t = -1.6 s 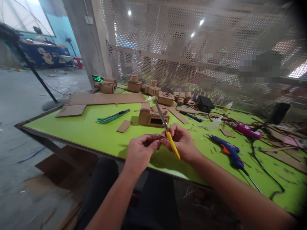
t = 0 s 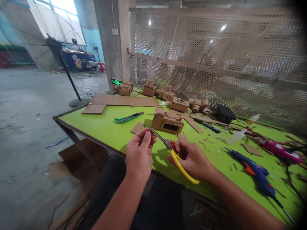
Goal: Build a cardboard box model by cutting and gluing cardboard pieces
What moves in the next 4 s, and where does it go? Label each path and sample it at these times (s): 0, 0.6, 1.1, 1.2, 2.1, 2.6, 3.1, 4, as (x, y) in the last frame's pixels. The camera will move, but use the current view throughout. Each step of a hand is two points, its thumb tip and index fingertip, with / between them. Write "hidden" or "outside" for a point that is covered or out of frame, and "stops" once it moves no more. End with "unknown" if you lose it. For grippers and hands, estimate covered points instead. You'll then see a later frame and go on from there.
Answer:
yellow-handled scissors: (171, 148) (177, 141) (172, 145) (173, 147) (170, 151) (170, 150) (172, 145) (169, 152)
small cardboard piece: (150, 132) (147, 136) (145, 133) (145, 133) (147, 136) stops
left hand: (152, 132)/(148, 130) (151, 135)/(142, 131) (148, 136)/(147, 131) (148, 136)/(147, 131) (149, 138)/(149, 134) (148, 138)/(149, 136) (148, 135)/(146, 135) (147, 138)/(147, 136)
right hand: (168, 159)/(181, 156) (170, 151)/(184, 148) (169, 156)/(180, 150) (168, 158)/(179, 151) (167, 162)/(179, 156) (167, 161)/(180, 157) (167, 153)/(180, 150) (165, 161)/(178, 156)

